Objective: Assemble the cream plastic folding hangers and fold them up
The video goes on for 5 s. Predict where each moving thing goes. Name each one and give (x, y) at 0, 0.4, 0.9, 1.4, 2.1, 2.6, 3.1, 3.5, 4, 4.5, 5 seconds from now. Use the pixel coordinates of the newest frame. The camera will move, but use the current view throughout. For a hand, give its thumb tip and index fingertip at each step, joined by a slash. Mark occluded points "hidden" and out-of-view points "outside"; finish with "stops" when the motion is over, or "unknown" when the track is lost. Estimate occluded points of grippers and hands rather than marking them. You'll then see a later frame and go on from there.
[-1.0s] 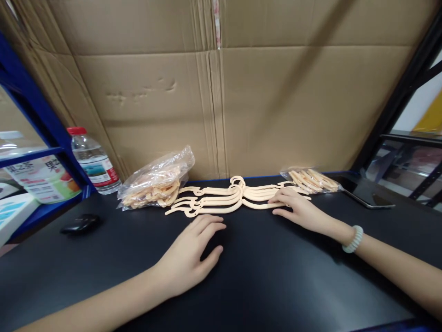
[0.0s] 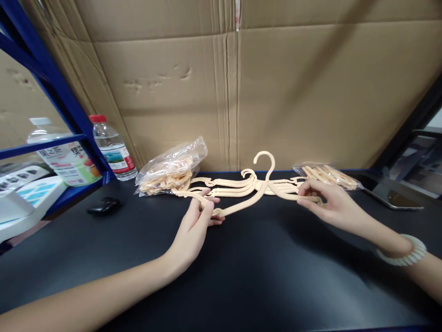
cream plastic folding hanger: (265, 186) (252, 190) (249, 186) (247, 185) (264, 248) (256, 239) (258, 235) (261, 235) (253, 241) (251, 245) (256, 246)
left hand: (214, 200)/(216, 196) (230, 218)/(230, 201) (229, 210)/(228, 200) (228, 209)/(229, 198) (243, 216)/(237, 204) (247, 220)/(242, 214) (250, 223)/(248, 215) (254, 226)/(254, 215) (247, 220)/(241, 206) (249, 224)/(244, 214) (258, 271)/(263, 226)
right hand: (298, 199)/(302, 201) (289, 209)/(284, 207) (302, 197)/(297, 196) (298, 197)/(289, 194) (289, 205)/(294, 205) (287, 257)/(257, 232) (284, 257)/(256, 228) (282, 258)/(257, 227) (278, 256)/(253, 234) (267, 241)/(259, 232) (276, 226)/(266, 222)

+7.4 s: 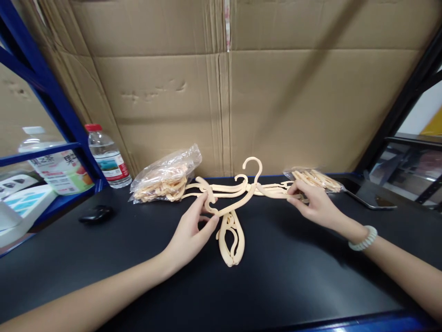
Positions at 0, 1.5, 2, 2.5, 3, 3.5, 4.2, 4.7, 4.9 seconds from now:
cream plastic folding hanger: (231, 240) (231, 240) (231, 240) (231, 240) (231, 240) (231, 240) (234, 238) (232, 234) (229, 228)
cream plastic folding hanger: (254, 187) (247, 188) (258, 238) (256, 232) (255, 237) (253, 238) (264, 233) (257, 236) (253, 231)
left hand: (217, 214)/(213, 191) (216, 208)/(215, 199) (237, 224)/(228, 228) (240, 227)/(238, 224) (241, 229)/(237, 219) (240, 227)/(237, 213) (236, 249)/(246, 239) (236, 263)/(248, 248) (233, 254)/(245, 240)
right hand: (289, 197)/(291, 199) (286, 196)/(279, 187) (272, 216)/(274, 215) (272, 236)/(251, 226) (275, 260)/(249, 234) (271, 262)/(245, 228) (267, 236)/(253, 224) (265, 256)/(250, 229) (263, 246)/(248, 226)

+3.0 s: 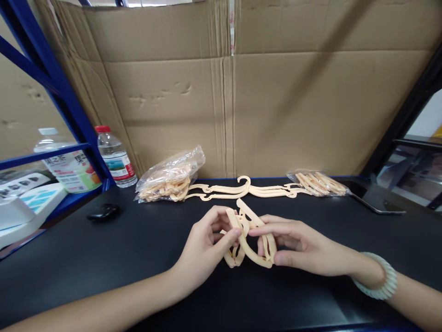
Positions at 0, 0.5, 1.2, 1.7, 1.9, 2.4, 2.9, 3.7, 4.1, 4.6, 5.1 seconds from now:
cream plastic folding hanger: (234, 249) (234, 249) (235, 239) (233, 235) (230, 229) (228, 225) stops
cream plastic folding hanger: (256, 240) (254, 241) (265, 235) (257, 238) (254, 233) (251, 228) stops
cream plastic folding hanger: (249, 190) (249, 190) (249, 190) (249, 190) (249, 190) (249, 190) (249, 190) (249, 190) (249, 190) (248, 197) (262, 172)
left hand: (242, 231)/(239, 221) (241, 229)/(238, 215) (237, 250)/(247, 241) (236, 264)/(248, 250) (234, 255)/(246, 242) (233, 248)/(242, 237) (217, 214)/(224, 218) (219, 219)/(225, 224) (219, 218)/(225, 221) (216, 215)/(222, 214) (215, 209)/(217, 207)
right hand: (274, 263)/(250, 236) (271, 265)/(245, 230) (268, 239)/(254, 226) (265, 258)/(251, 231) (263, 248)/(250, 228) (263, 241)/(249, 223) (271, 224)/(264, 223) (286, 202)/(277, 191) (285, 203)/(279, 197) (283, 201)/(284, 204) (296, 187)/(291, 186)

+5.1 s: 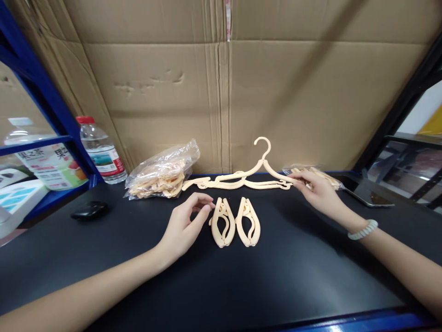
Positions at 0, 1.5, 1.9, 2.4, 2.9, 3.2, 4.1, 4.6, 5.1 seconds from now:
cream plastic folding hanger: (262, 162) (242, 183) (241, 182) (244, 183) (250, 229) (241, 225) (244, 231) (256, 245) (273, 216)
left hand: (210, 205)/(212, 203) (215, 208)/(216, 198) (215, 206)/(215, 197) (214, 201)/(203, 186) (230, 217)/(225, 216) (230, 216)/(225, 214) (233, 220)/(232, 217) (245, 231)/(243, 218) (227, 218)/(223, 200)
right hand: (294, 181)/(288, 180) (289, 192)/(278, 190) (283, 194)/(278, 184) (292, 182)/(293, 180) (273, 208)/(273, 208) (269, 232)/(249, 228) (271, 254)/(245, 233) (274, 261)/(243, 231) (273, 204)/(262, 201)

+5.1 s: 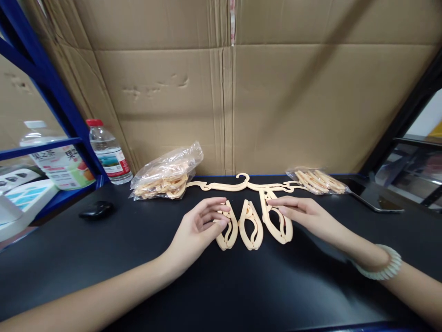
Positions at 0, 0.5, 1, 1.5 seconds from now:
left hand: (230, 221)/(227, 203) (226, 217)/(224, 207) (222, 217)/(220, 210) (220, 216)/(219, 210)
right hand: (277, 208)/(266, 204) (275, 219)/(267, 213) (288, 198)/(279, 189) (283, 199)/(285, 202)

